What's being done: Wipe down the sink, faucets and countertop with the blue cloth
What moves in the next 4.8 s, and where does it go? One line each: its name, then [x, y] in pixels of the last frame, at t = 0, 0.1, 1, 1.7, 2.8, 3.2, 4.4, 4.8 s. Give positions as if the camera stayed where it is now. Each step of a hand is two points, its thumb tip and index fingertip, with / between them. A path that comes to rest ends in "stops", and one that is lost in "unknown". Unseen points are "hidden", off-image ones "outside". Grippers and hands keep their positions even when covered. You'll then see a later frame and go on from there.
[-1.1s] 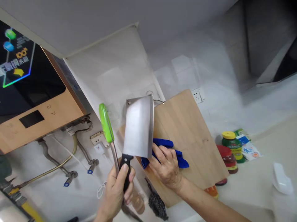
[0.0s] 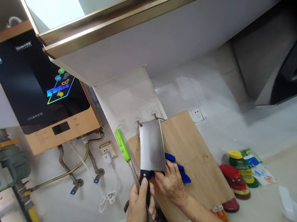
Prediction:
blue cloth: [173, 164] [173, 164] hidden [178, 192] [177, 198] outside outside [179, 133]
black-handled steel cleaver: [151, 154] [152, 154] [149, 151] [150, 152] [152, 151] [151, 151] [149, 151] [148, 149]
green-handled metal spatula: [133, 170] [132, 170] [125, 170] [128, 170] [132, 174] [131, 173] [129, 171] [128, 169]
wooden cutting board: [181, 163] [181, 164] [180, 161] [178, 156] [174, 146] [177, 155] [177, 155] [172, 154]
left hand: [147, 179]/[149, 186] [147, 179]/[150, 186] [142, 179]/[146, 194] [142, 177]/[142, 190] [144, 184]/[145, 190] [146, 181]/[149, 185] [142, 178]/[146, 194] [141, 179]/[141, 196]
right hand: [157, 173]/[152, 168] [156, 173]/[152, 169] [152, 167]/[148, 161] [168, 203]/[157, 195] [167, 209]/[162, 207] outside outside [182, 142]/[179, 131]

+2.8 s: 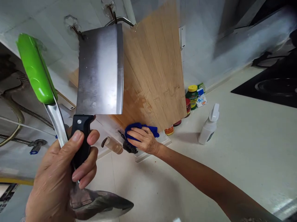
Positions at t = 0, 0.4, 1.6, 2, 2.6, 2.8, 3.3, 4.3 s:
blue cloth: [141, 130] [165, 163] [173, 148] [147, 56] [148, 80] [148, 105] [160, 95] [138, 106]
green-handled metal spatula: [59, 126] [52, 126] [54, 123] [53, 121] [60, 121] [57, 123] [48, 123] [58, 122]
wooden cutting board: [139, 77] [142, 89] [142, 89] [136, 88] [134, 92] [135, 96] [137, 92] [148, 81]
left hand: [89, 134]/[93, 140] [89, 129]/[98, 133] [85, 128]/[96, 143] [84, 129]/[89, 147] [88, 127]/[95, 142] [86, 127]/[94, 142] [80, 128]/[85, 147] [87, 128]/[91, 145]
right hand: [132, 140]/[127, 140] [165, 157]/[161, 147] [177, 145]/[173, 139] [150, 70]/[148, 53] [140, 93]/[137, 83] [145, 113]/[141, 109] [159, 103]/[158, 87] [120, 122]/[110, 117]

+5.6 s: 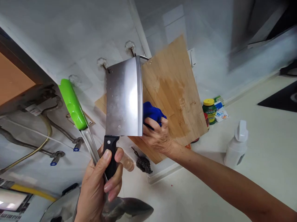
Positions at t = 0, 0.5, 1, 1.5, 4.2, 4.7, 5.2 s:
blue cloth: [153, 115] [155, 137] [162, 152] [161, 152] hidden hidden hidden
black-handled steel cleaver: [123, 107] [123, 105] [124, 106] [124, 106] [128, 112] stops
green-handled metal spatula: [90, 144] [93, 143] [93, 145] [95, 144] hidden [133, 195] [168, 175]
wooden cutting board: [160, 102] [158, 94] [157, 98] [158, 98] [159, 121] stops
right hand: [141, 133]/[129, 133] [147, 149]/[142, 146] [155, 163]/[149, 159] [157, 162]/[147, 159] unknown

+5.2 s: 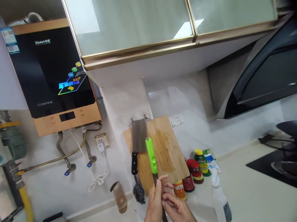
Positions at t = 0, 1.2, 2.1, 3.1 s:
green-handled metal spatula: [156, 180] [161, 148] [161, 145] [153, 153]
left hand: [158, 179]/[167, 178] [157, 148]/[163, 151] [154, 152]/[160, 156] [145, 158]/[150, 166]
right hand: [161, 199]/[158, 204] [155, 154]/[159, 163] [154, 155]/[154, 157] [144, 161]/[146, 168]

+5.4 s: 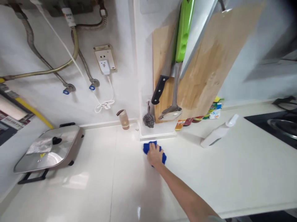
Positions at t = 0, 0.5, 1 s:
blue cloth: [154, 152] [145, 169] [123, 186]
right hand: [151, 152]/[150, 144] [143, 163]/[141, 157] [118, 187]/[116, 175]

